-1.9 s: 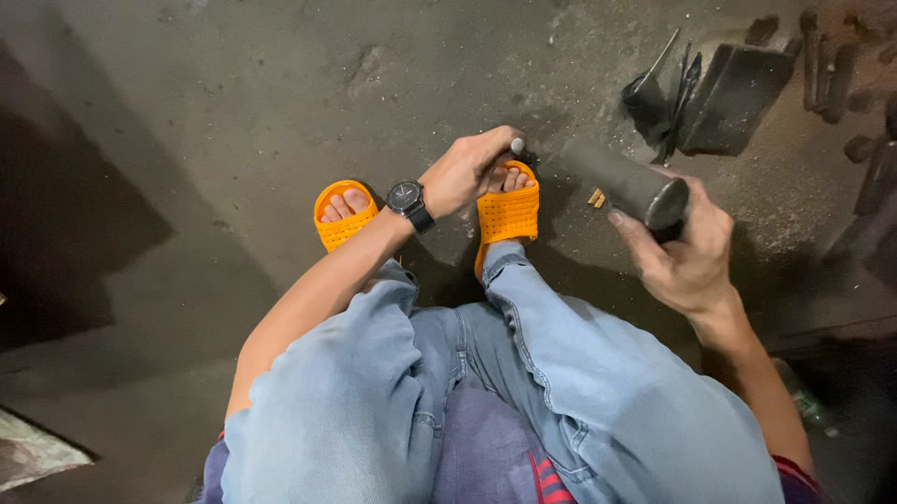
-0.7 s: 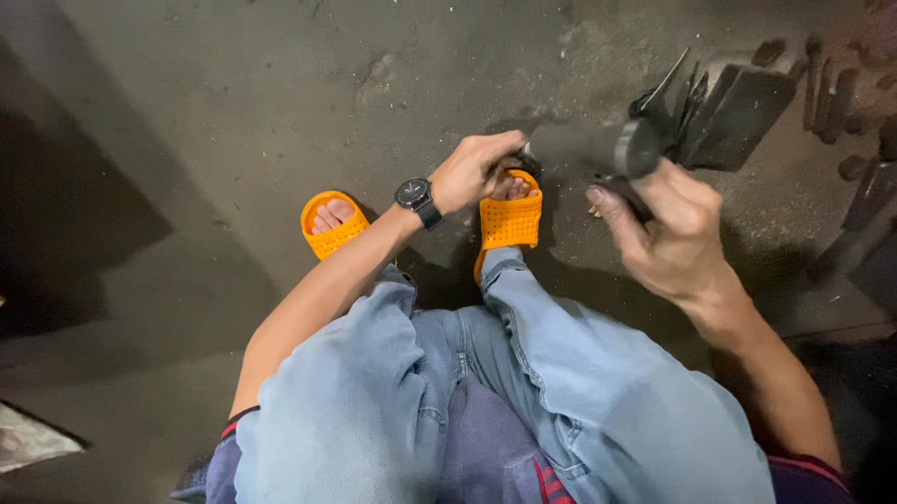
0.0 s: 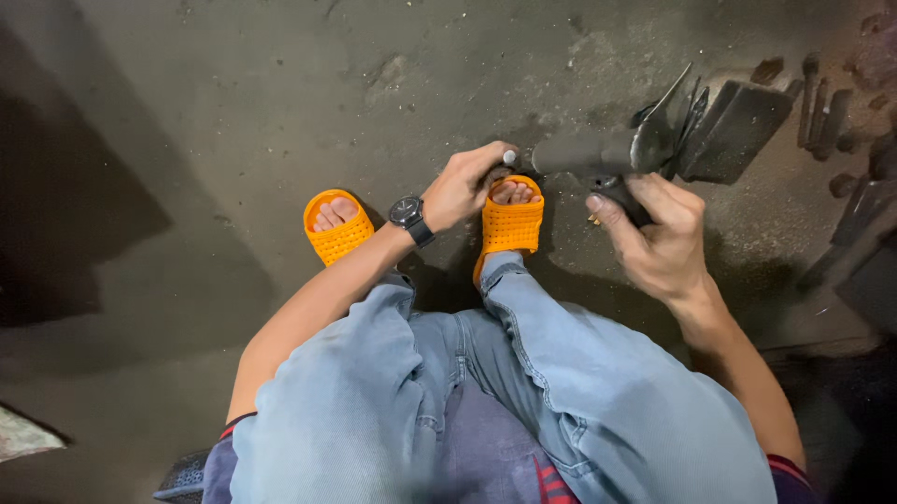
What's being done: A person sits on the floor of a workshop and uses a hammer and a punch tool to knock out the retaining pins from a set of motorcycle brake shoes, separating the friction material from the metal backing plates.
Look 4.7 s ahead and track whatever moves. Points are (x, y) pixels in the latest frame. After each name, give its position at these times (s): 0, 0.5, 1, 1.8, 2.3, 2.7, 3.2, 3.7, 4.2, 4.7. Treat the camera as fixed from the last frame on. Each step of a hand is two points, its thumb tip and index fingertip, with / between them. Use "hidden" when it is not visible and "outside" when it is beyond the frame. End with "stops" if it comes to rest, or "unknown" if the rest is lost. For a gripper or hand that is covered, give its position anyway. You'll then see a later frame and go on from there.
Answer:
metal hammer: (610, 171) (607, 175) (608, 182) (550, 145) (622, 157) (618, 166) (594, 141) (657, 151) (650, 141) (627, 122)
steel punch: (506, 160) (507, 157) (516, 168) (497, 153) (518, 157) (523, 156) (531, 144) (539, 155) (542, 146) (545, 155)
left hand: (507, 172)/(516, 171) (508, 169)/(516, 171) (508, 186)/(517, 182) (501, 170)/(506, 168) (496, 180)/(530, 162) (496, 189)/(540, 163) (530, 163)/(538, 160) (541, 186)/(543, 171) (520, 172)/(556, 152) (546, 190)/(538, 169)
right hand: (601, 204)/(606, 206) (600, 204)/(604, 200) (598, 207)/(597, 202) (558, 190)/(556, 172) (607, 189)/(625, 185) (601, 198)/(606, 170) (601, 171)/(597, 163) (640, 178)/(644, 169) (629, 173)/(647, 174) (621, 161)/(629, 129)

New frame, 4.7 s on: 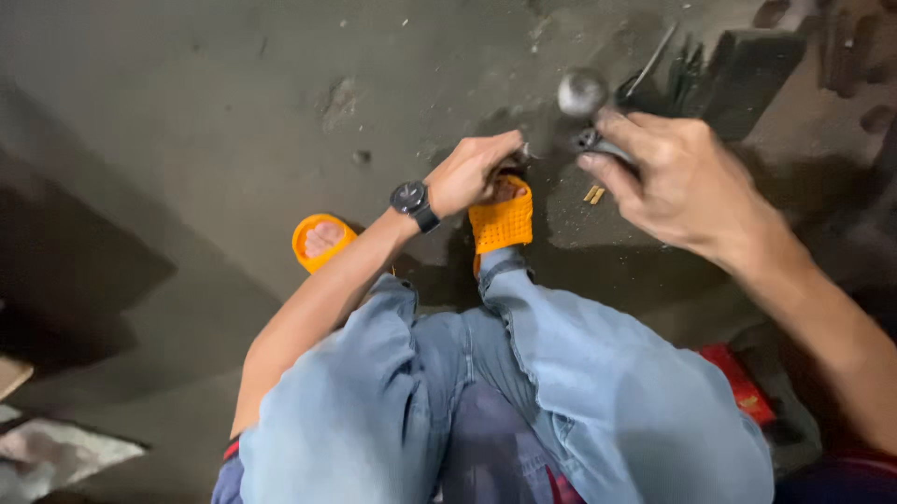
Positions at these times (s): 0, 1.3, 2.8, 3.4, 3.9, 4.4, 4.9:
metal hammer: (589, 123) (555, 80) (471, 109) (495, 135) (526, 116) (524, 97) (631, 124)
steel punch: (517, 153) (496, 134) (453, 153) (484, 167) (469, 143) (474, 159) (522, 136)
left hand: (524, 189)/(510, 171) (483, 164)/(491, 154) (464, 173)/(463, 171) (464, 190)/(488, 164) (475, 167)/(481, 141) (467, 172)/(481, 166) (503, 154)/(515, 155)
right hand: (587, 168)/(592, 129) (561, 130)/(567, 92) (469, 155)/(494, 133) (492, 182)/(481, 139) (522, 162)/(544, 145) (517, 141)/(551, 143) (615, 163)/(628, 146)

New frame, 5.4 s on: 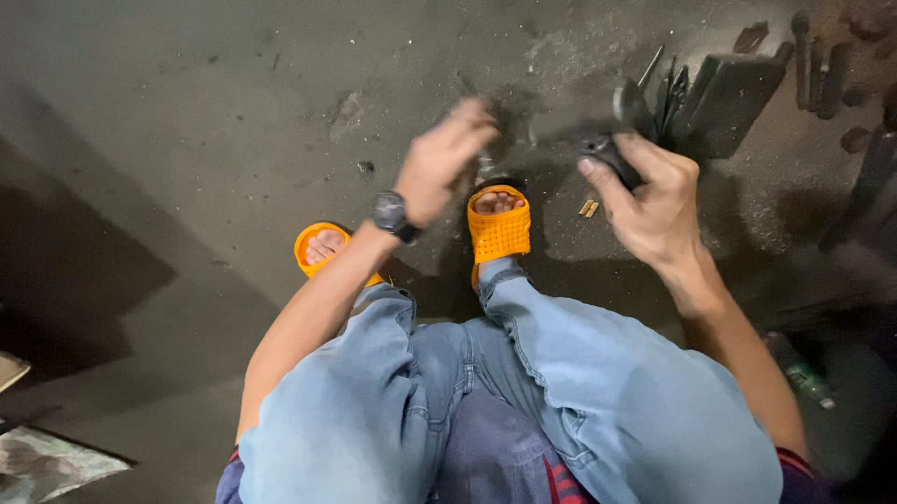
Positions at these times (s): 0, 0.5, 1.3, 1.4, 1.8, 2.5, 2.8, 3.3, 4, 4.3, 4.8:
metal hammer: (603, 140) (617, 107) (562, 94) (562, 94) (562, 94) (562, 94) (562, 94) (562, 94) (611, 195) (599, 195) (590, 248)
steel punch: (474, 119) (459, 170) (224, 112) (225, 148) (234, 169) (339, 150) (341, 176) (452, 181) (473, 189) (478, 193) (503, 212)
curved dark brake shoe: (496, 179) (499, 175) (288, 54) stops
curved dark brake shoe: hidden hidden outside outside outside (494, 171) (485, 176) (492, 186) stops
left hand: (484, 151)/(494, 140) (495, 185)/(490, 179) (265, 126)/(227, 100) (266, 131)/(235, 112) (251, 174)/(247, 189) (354, 160)/(347, 157) (350, 187)/(347, 181) (457, 201)/(457, 206) (483, 203)/(481, 203) (486, 205)/(486, 207) (496, 222)/(498, 222)
right hand: (589, 170)/(588, 155) (606, 157)/(633, 114) outside outside outside (515, 164)/(517, 154) (507, 172)/(497, 164) (553, 115)/(589, 65) (582, 211)/(584, 208) (576, 214)/(584, 237) (579, 263)/(573, 254)

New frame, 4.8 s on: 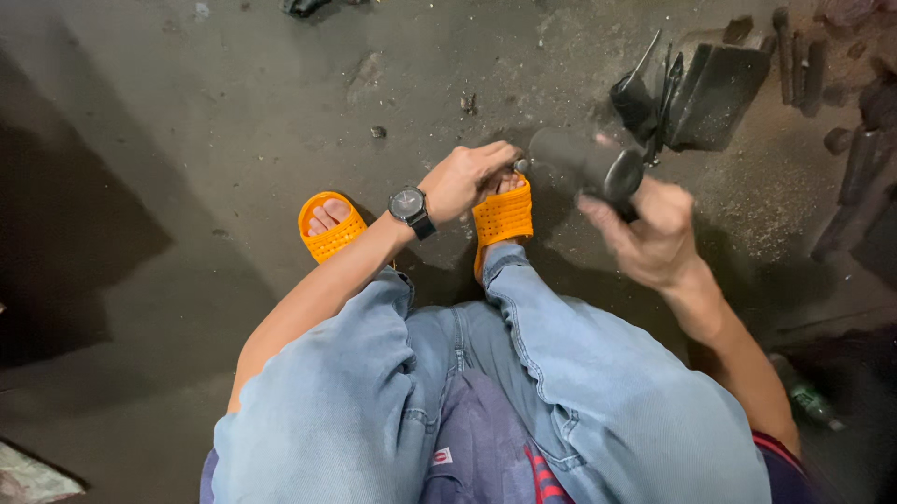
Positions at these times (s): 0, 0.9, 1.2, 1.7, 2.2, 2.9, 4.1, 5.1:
metal hammer: (605, 182) (572, 114) (583, 117) (573, 133) (574, 126) (582, 142) (510, 146) (496, 131)
steel punch: (514, 167) (491, 142) (499, 149) (495, 149) (476, 127) (501, 157) (473, 163) hidden
left hand: (507, 177)/(509, 177) (487, 158)/(486, 155) (491, 157)/(505, 152) (496, 159)/(506, 151) (488, 144)/(488, 130) (491, 162)/(501, 161) (468, 173)/(488, 152) (463, 170)/(486, 150)
right hand: (594, 200)/(588, 191) (567, 156)/(577, 152) (572, 155)/(591, 164) (561, 165)/(587, 177) (564, 158)/(562, 155) (575, 172)/(579, 184) (521, 178)/(508, 142) (509, 168)/(489, 113)

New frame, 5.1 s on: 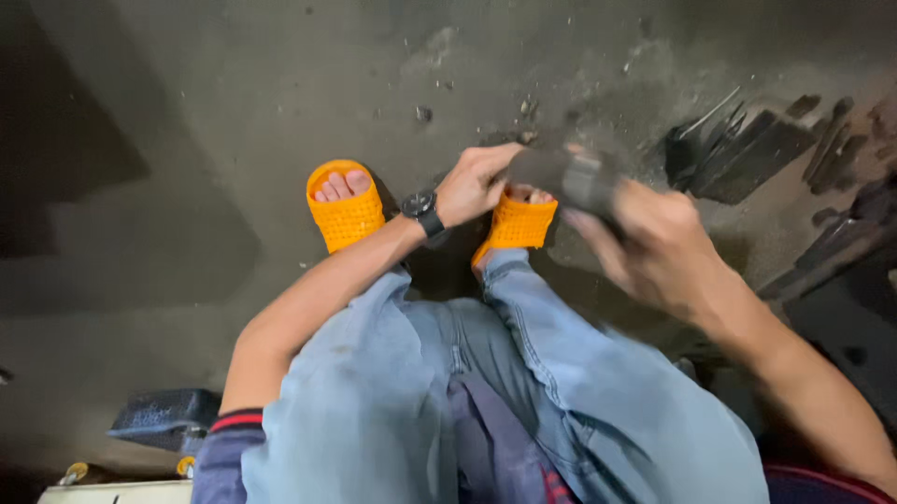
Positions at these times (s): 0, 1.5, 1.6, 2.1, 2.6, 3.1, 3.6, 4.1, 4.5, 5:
metal hammer: (577, 192) (629, 173) (639, 175) (587, 158) (680, 177) (679, 205) (641, 163) (642, 181) (707, 199) (699, 194)
steel punch: hidden (528, 144) (526, 147) (526, 164) (534, 146) (548, 163) (549, 169) (541, 163) (559, 151) (569, 156)
left hand: (501, 175)/(533, 166) (533, 162)/(540, 161) (535, 160)/(546, 160) (527, 173)/(539, 165) (541, 159)/(556, 153) (525, 172)/(565, 167) (521, 175)/(559, 173) (541, 169)/(559, 160) (534, 165)/(568, 163) (532, 170)/(573, 169)
right hand: (576, 229)/(577, 171) (618, 201)/(616, 201) (622, 206)/(623, 214) (603, 191)/(595, 170) (651, 208)/(655, 192) (650, 240)/(666, 238) (632, 212)/(644, 171) (630, 207)/(629, 200) (677, 230)/(676, 235) (666, 220)/(673, 195)

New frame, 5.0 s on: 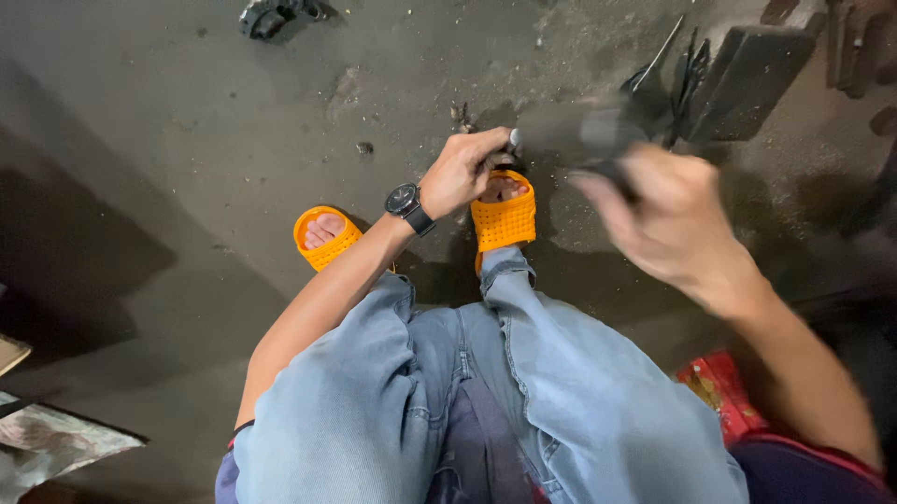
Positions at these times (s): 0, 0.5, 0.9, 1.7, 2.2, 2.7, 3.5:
metal hammer: (600, 151) (623, 89) (576, 133) (640, 129) (619, 113) (590, 47) (564, 61)
steel punch: (509, 143) (515, 140) (506, 150) (527, 135) (520, 141) (383, 102) (287, 185)
curved dark brake shoe: (506, 164) (506, 164) (506, 164) (506, 164) (506, 164) (506, 164) (465, 92)
left hand: (479, 167)/(516, 155) (491, 160)/(517, 149) (506, 160)/(524, 161) (501, 157)/(533, 135) (486, 158)/(523, 150) (399, 126)/(384, 114) (319, 198)/(316, 203)
right hand: (580, 188)/(582, 160) (607, 138)/(641, 150) (572, 178)/(569, 141) (617, 170)/(625, 149) (597, 168)/(638, 177) (587, 77)/(605, 20) (465, 127)/(475, 86)

